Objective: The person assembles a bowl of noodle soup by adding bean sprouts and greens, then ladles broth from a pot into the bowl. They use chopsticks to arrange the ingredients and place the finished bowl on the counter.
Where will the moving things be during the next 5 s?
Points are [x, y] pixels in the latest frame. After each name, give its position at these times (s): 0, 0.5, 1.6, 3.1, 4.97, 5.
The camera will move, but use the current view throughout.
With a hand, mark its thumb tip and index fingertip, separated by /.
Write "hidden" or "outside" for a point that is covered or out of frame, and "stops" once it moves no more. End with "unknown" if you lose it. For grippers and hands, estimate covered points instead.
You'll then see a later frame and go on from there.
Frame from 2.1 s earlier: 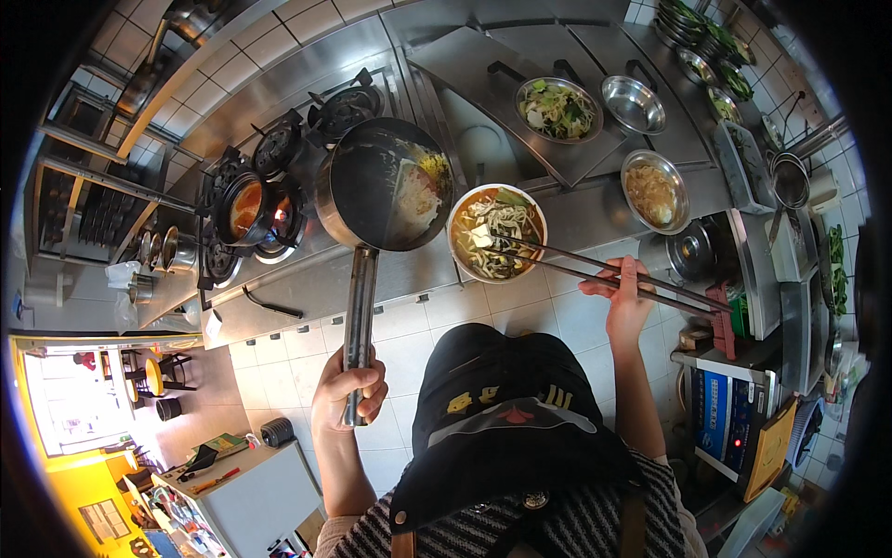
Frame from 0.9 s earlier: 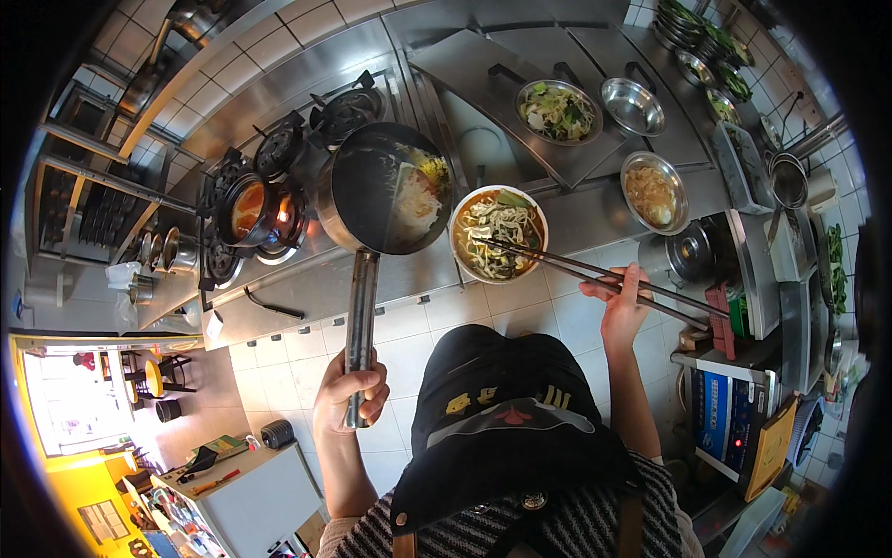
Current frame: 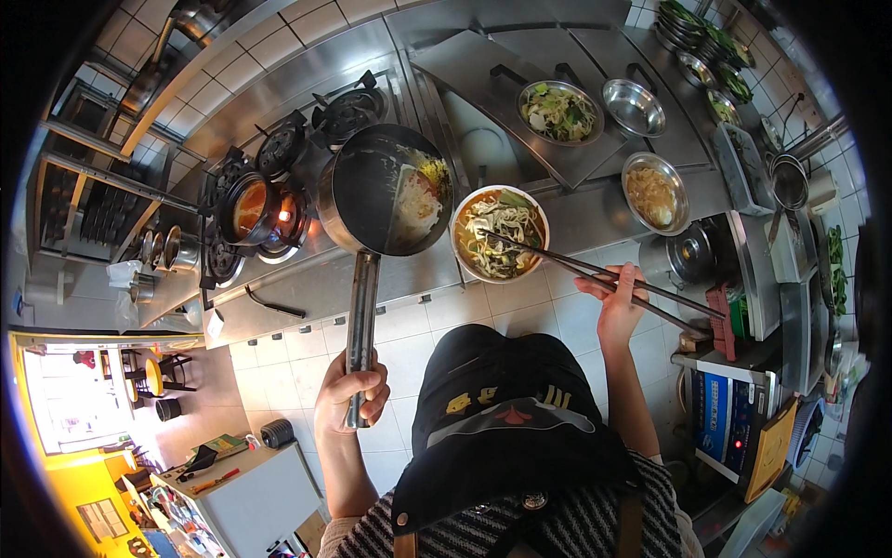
long-handled steel saucepan: [386, 194] [385, 194] [393, 196] [442, 200] [441, 195] [435, 195]
pair of long dark chopsticks: [606, 279] [608, 271] [632, 290] [641, 302] [648, 297] [647, 297]
left hand: [373, 375]/[367, 366] [373, 376]/[368, 367] [378, 377]/[371, 368] [433, 375]/[424, 353] [413, 378]/[402, 363] [412, 379]/[400, 362]
right hand: [630, 266]/[611, 270] [633, 258]/[611, 259] [636, 274]/[620, 274] [652, 287]/[635, 280] [674, 291]/[651, 279] [669, 290]/[647, 280]

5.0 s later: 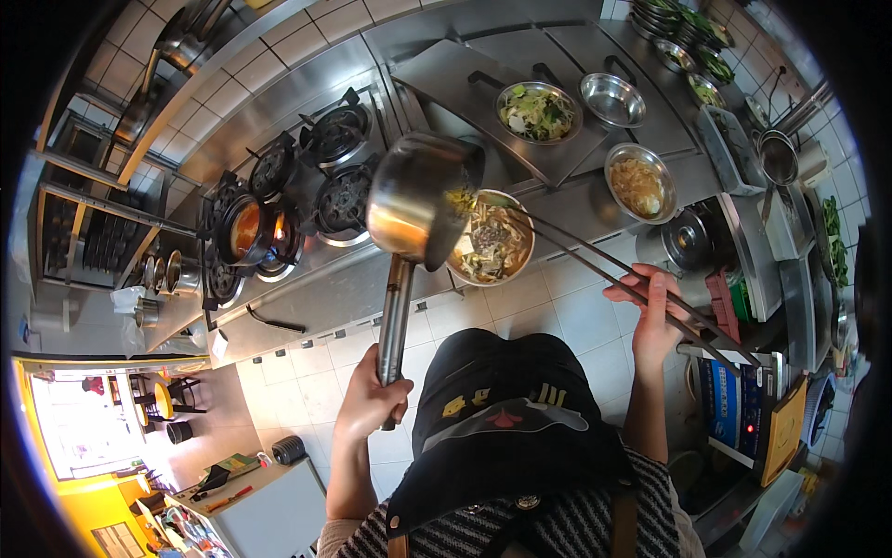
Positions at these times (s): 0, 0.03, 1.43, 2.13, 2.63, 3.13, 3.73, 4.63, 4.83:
long-handled steel saucepan: [422, 204] [416, 204] [361, 202] [376, 202] [371, 202] [366, 199] [365, 199] [378, 199] [376, 201]
pair of long dark chopsticks: [634, 286] [634, 286] [616, 272] [573, 316] [595, 321] [601, 253] [569, 315] [579, 272] [583, 286]
left hand: [408, 383]/[396, 368] [407, 384]/[395, 368] [362, 386]/[356, 372] [373, 387]/[367, 374] [370, 386]/[364, 372] [367, 384]/[361, 370] [368, 383]/[361, 370] [375, 385]/[369, 371] [375, 386]/[369, 372]
right hand: [660, 277]/[637, 268] [655, 277]/[632, 269] [609, 252]/[599, 251] [564, 301]/[558, 298] [588, 309]/[583, 304] [598, 239]/[587, 236] [553, 302]/[552, 296] [551, 252]/[551, 247] [566, 264]/[563, 262]

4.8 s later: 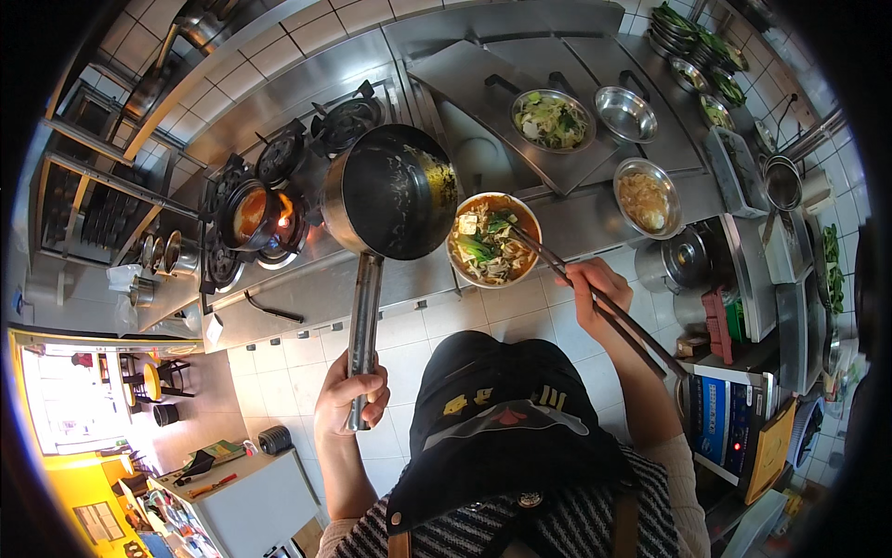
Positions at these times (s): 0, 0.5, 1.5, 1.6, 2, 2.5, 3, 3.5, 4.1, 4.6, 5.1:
long-handled steel saucepan: [390, 195] [387, 193] [376, 195] [375, 195] [381, 191] [383, 191] [386, 190] [382, 193] [378, 194] [369, 197] [368, 200]
pair of long dark chopsticks: [588, 294] [594, 324] [619, 262] [621, 267] [618, 261] [627, 280] [567, 340] [593, 317] [596, 313] [588, 333] [604, 339]
left hand: [376, 381]/[370, 367] [373, 376]/[367, 364] [366, 379]/[360, 367] [366, 378]/[360, 365] [367, 373]/[362, 361] [370, 373]/[364, 361] [370, 373]/[366, 361] [367, 375]/[363, 363] [364, 375]/[361, 362] [359, 376]/[357, 364] [353, 376]/[352, 366]
right hand: [572, 271]/[570, 269] [577, 307]/[579, 301] [613, 239]/[599, 242] [622, 246]/[606, 247] [614, 240]/[599, 242] [641, 260]/[621, 260] [551, 320]/[551, 310] [579, 299]/[572, 295] [579, 283]/[569, 283] [573, 314]/[570, 309] [600, 321]/[592, 314]

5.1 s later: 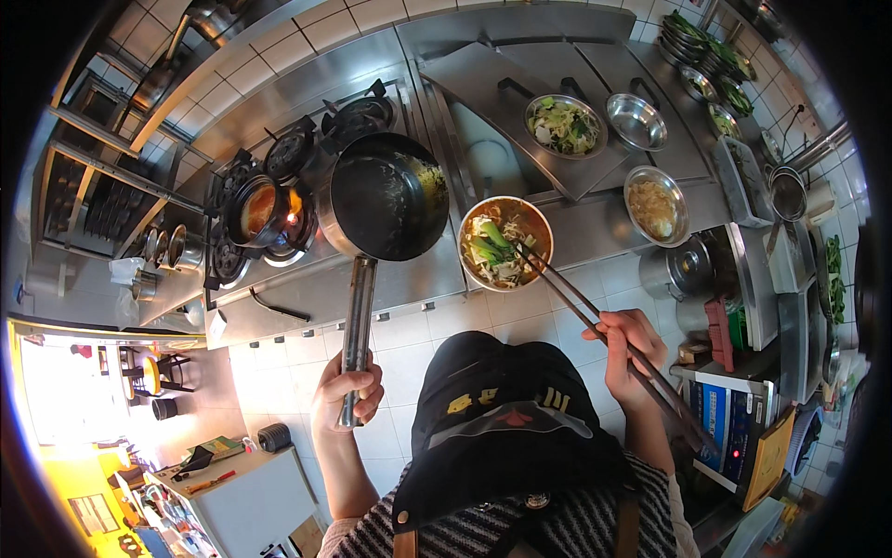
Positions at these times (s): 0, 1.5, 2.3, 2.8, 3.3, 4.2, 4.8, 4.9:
long-handled steel saucepan: [383, 199] [437, 198] [369, 248] [384, 237] [214, 184] [112, 82] [169, 61] hidden
pair of long dark chopsticks: [616, 345] [650, 314] [662, 308] [652, 306] hidden hidden [637, 290] [640, 274]
left hand: [365, 377]/[363, 367] [420, 390]/[409, 374] [400, 436]/[395, 432] [396, 434]/[395, 427] [276, 349]/[283, 343] [154, 49]/[154, 53] [217, 88]/[229, 88] [287, 121]/[291, 126]
right hand: [613, 327]/[605, 320] [647, 300]/[637, 297] [655, 294]/[647, 291] [662, 294]/[651, 293] [667, 279]/[656, 269] [634, 400]/[633, 396] [668, 308]/[663, 311] [676, 283]/[670, 284]

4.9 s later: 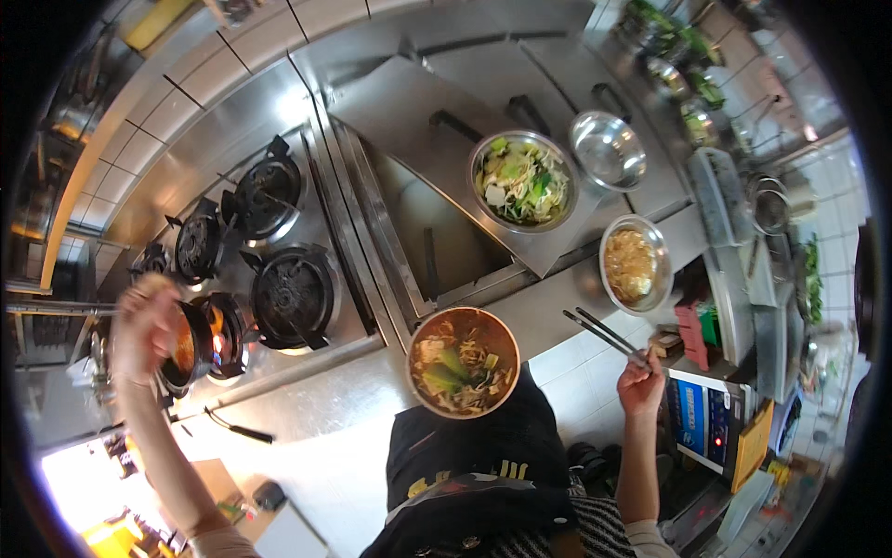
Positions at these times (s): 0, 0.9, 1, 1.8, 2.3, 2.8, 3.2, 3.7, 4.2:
pair of long dark chopsticks: [616, 343] [651, 343] [651, 342] [639, 273] [678, 270] [647, 248] [582, 235] [694, 240] [707, 299]
left hand: [161, 286]/[169, 285] [462, 290]/[458, 287] [462, 287]/[460, 283] [545, 341]/[548, 318] [524, 179]/[517, 173] [361, 350]/[346, 335] [445, 420]/[435, 395] [432, 439]/[433, 445] [604, 292]/[591, 293]
right hand: [655, 350]/[649, 355] [681, 336]/[676, 334] [681, 335]/[676, 333] [666, 275]/[664, 278] [700, 289]/[698, 292] [671, 263]/[670, 270] [635, 235]/[630, 243] [742, 271]/[736, 274] [721, 295]/[709, 289]

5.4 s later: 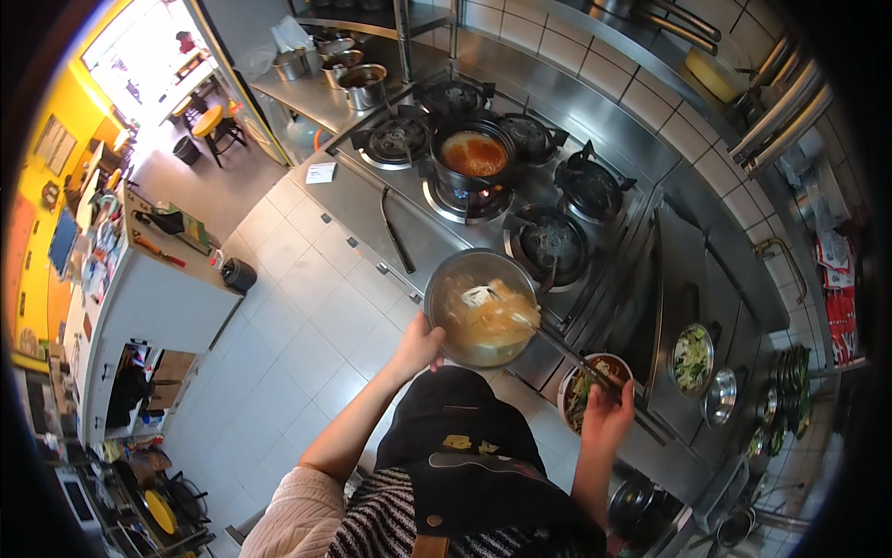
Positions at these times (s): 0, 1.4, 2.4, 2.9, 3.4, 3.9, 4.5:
pair of long dark chopsticks: [595, 374] [497, 309] [485, 375] stops
steel bowl of pickled cabbage: [482, 307] [462, 281] [461, 272] stops
steel bowl of greens and bean sprouts: [693, 359] [693, 359] [693, 359] [693, 359] [693, 359] [692, 359] [688, 453]
left hand: [444, 331]/[445, 314] [425, 306]/[428, 299] [474, 387]/[480, 391] [449, 441]/[442, 443] [426, 432]/[427, 445] [457, 451]/[453, 471] [477, 466]/[476, 472]
right hand: [633, 380]/[613, 375] [490, 351]/[493, 341] [584, 440]/[586, 421] [615, 460]/[614, 452] [623, 473]/[622, 467] [676, 386]/[671, 385] [680, 471]/[678, 463]

